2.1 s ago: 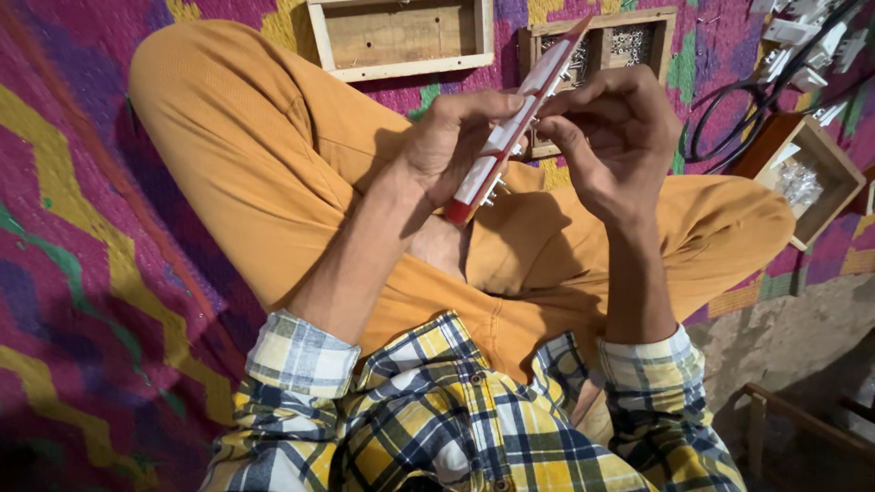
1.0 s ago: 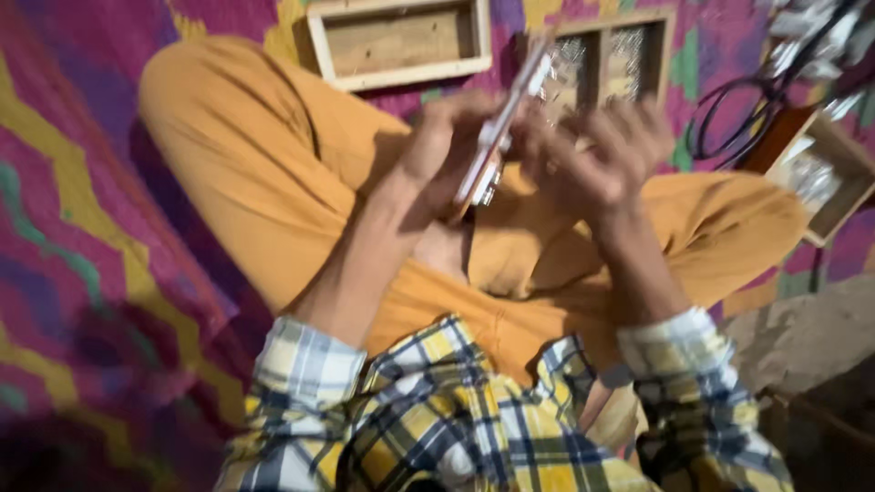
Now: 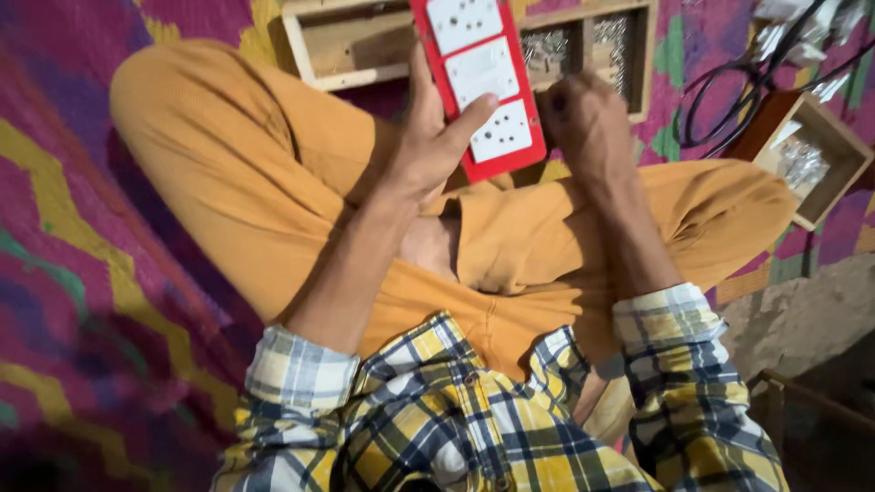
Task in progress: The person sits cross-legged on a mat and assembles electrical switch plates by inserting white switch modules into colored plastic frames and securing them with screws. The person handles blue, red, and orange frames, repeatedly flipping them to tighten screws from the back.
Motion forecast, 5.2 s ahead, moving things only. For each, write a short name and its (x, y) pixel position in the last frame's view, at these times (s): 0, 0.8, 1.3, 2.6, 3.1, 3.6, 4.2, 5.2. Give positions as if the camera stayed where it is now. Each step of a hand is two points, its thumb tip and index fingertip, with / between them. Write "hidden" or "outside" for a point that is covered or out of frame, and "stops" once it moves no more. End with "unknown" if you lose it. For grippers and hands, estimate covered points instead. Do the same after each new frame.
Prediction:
red switch plate with white modules: (479, 75) (500, 67) (499, 76) (457, 136) (466, 151) (475, 166) (475, 163) (479, 147)
left hand: (492, 99)/(442, 28) (499, 109)/(458, 42) (499, 118)/(457, 47) (476, 125)/(468, 125) unknown
right hand: (547, 97)/(554, 90) (528, 100)/(551, 92) (517, 107)/(538, 91) (487, 140)/(485, 125) unknown

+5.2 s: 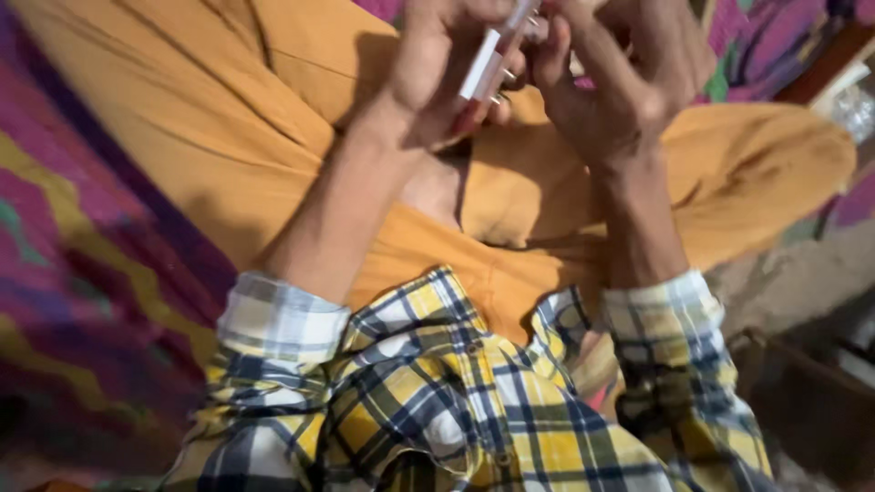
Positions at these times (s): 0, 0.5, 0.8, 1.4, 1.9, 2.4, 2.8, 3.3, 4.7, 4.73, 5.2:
red switch plate with white modules: (499, 52) (524, 20) (514, 13) (519, 16) outside (486, 3) (513, 16) (513, 15) outside outside outside
left hand: (496, 4)/(532, 32) (520, 12)/outside (531, 41)/outside (537, 39)/outside outside outside (486, 11)/outside (491, 7)/(530, 9) unknown
right hand: (566, 37)/(558, 16) (573, 47)/(575, 32) (588, 27)/(591, 17) (561, 45)/(572, 28) unknown

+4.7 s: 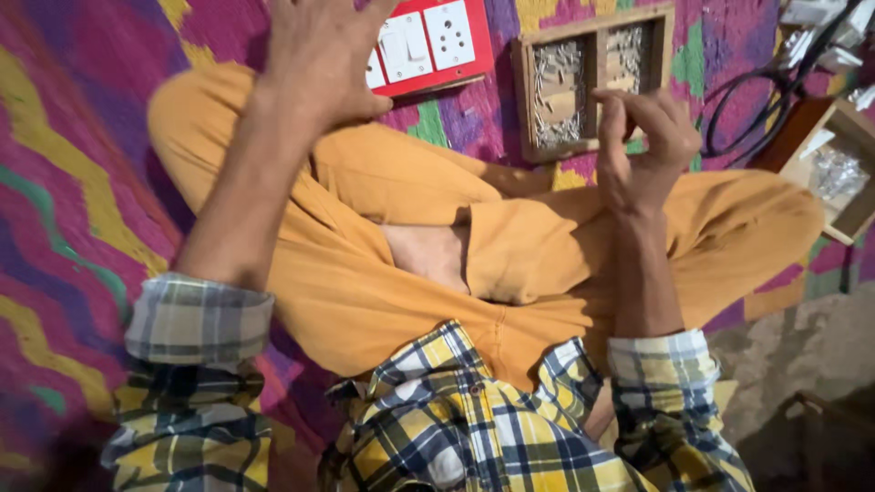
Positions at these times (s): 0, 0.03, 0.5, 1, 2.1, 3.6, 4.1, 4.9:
white socket module: hidden hidden hidden hidden hidden outside (475, 15) (479, 36)
right hand: (614, 98)/(604, 90) (617, 94)/(608, 87) (665, 63)/(669, 46) (581, 163)/(590, 140) outside outside (548, 93)/(538, 64) (580, 66)/(581, 51)

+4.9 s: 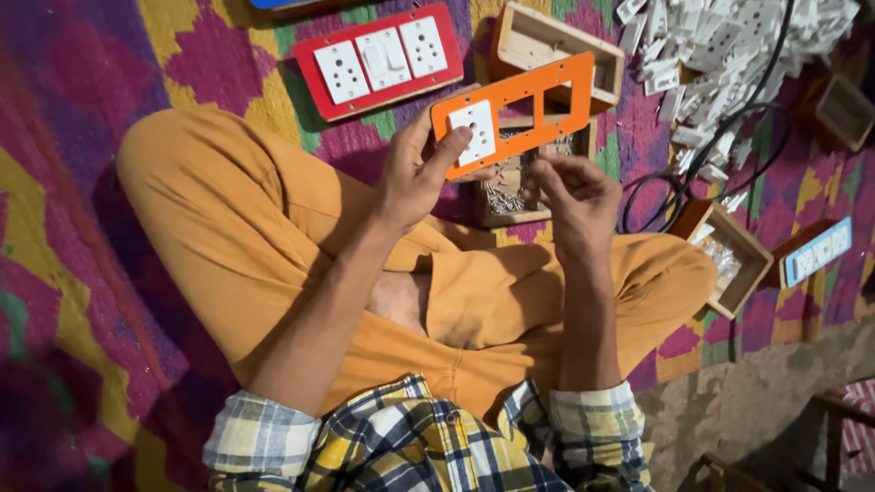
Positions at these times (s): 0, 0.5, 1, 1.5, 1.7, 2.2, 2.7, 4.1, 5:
orange switch plate frame: (514, 113) (537, 129) (509, 153) (509, 135) (521, 152) (430, 201) (439, 224) (473, 123) (540, 132)
white socket module: (472, 133) (500, 142) (476, 158) (445, 146) (461, 157) (471, 198) (474, 208) (469, 165) (505, 193)
left hand: (465, 131)/(474, 95) (493, 152)/(501, 119) (477, 143)/(474, 123) (435, 123)/(439, 102) (450, 136)/(457, 116) (467, 154)/(490, 170) (479, 174)/(484, 182) (457, 136)/(481, 134) (508, 170)/(518, 134)
right hand: (541, 161)/(540, 150) (517, 148)/(518, 135) (546, 160)/(550, 157) (574, 171)/(579, 164) (577, 171)/(594, 174) (506, 190)/(506, 178) (502, 192)/(503, 181) (625, 130)/(617, 134) (547, 171)/(548, 160)

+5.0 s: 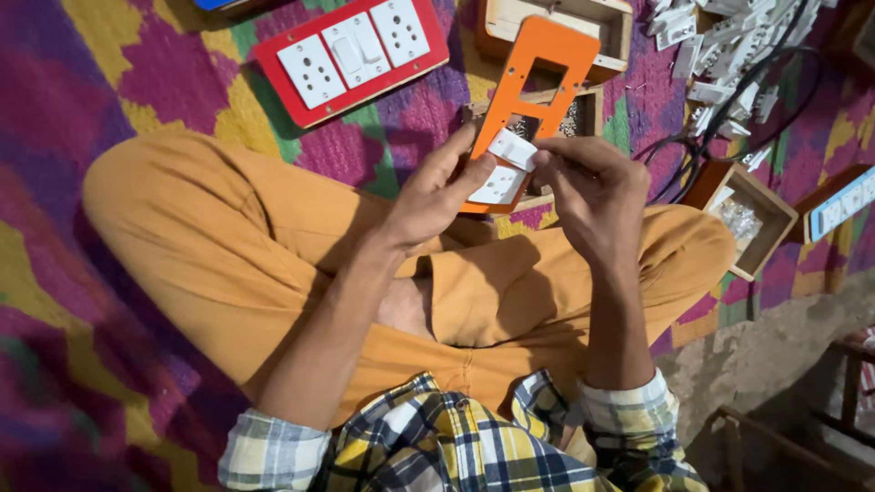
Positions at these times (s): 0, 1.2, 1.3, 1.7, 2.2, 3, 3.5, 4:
orange switch plate frame: (528, 115) (519, 118) (520, 119) (516, 118) (511, 123) (491, 143) (487, 161) (484, 180)
white socket module: (495, 184) (490, 186) (491, 186) (490, 189) (485, 189) hidden hidden (477, 193)
white switch module: (514, 149) (494, 150) (496, 150) (495, 150) (488, 153) (487, 149) hidden hidden
left hand: (495, 160)/(504, 117) (477, 150)/(481, 137) (479, 151)/(483, 133) (481, 153)/(495, 124) (480, 161)/(481, 127) (468, 173)/(464, 133) unknown
right hand: (537, 158)/(538, 145) (511, 156)/(513, 142) (507, 159)/(508, 143) (495, 161)/(497, 146) (491, 156)/(504, 153) (479, 162)/(482, 155) (523, 173)/(533, 172) (557, 152)/(571, 153)

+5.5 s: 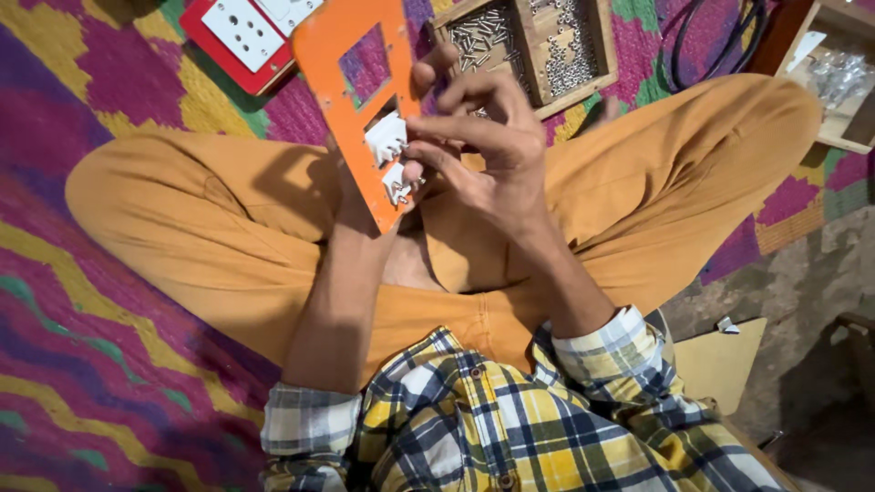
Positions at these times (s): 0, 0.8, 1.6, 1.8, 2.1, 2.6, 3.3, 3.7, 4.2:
orange switch plate frame: (372, 109) (406, 48) (466, 45) (466, 52) (443, 45) (434, 29) (411, 30) (448, 50) (449, 60)
white socket module: (399, 183) (431, 129) (479, 127) (478, 126) (459, 119) (460, 104) (443, 97) (462, 123) (466, 127)
white switch module: (387, 138) (423, 86) (470, 86) (471, 90) (453, 78) (448, 63) (430, 60) (457, 85) (457, 89)
white switch module: hidden hidden (470, 56) (464, 63) (445, 48) (440, 31) (418, 28) (452, 54) (452, 60)
left hand: (365, 88)/(423, 71) (403, 54)/(406, 29) (463, 89)/(450, 27) (453, 79)/(457, 43) (433, 59)/(442, 40) (405, 57)/(425, 26) (388, 50)/(414, 28) (441, 78)/(449, 61) (434, 80)/(448, 57)
right hand: (411, 145)/(416, 118) outside (481, 57)/(486, 15) (489, 76)/(500, 25) (512, 95)/(506, 68) (508, 89)/(493, 49) (516, 74)/(522, 68) (476, 88)/(480, 71) (471, 81)/(477, 62)

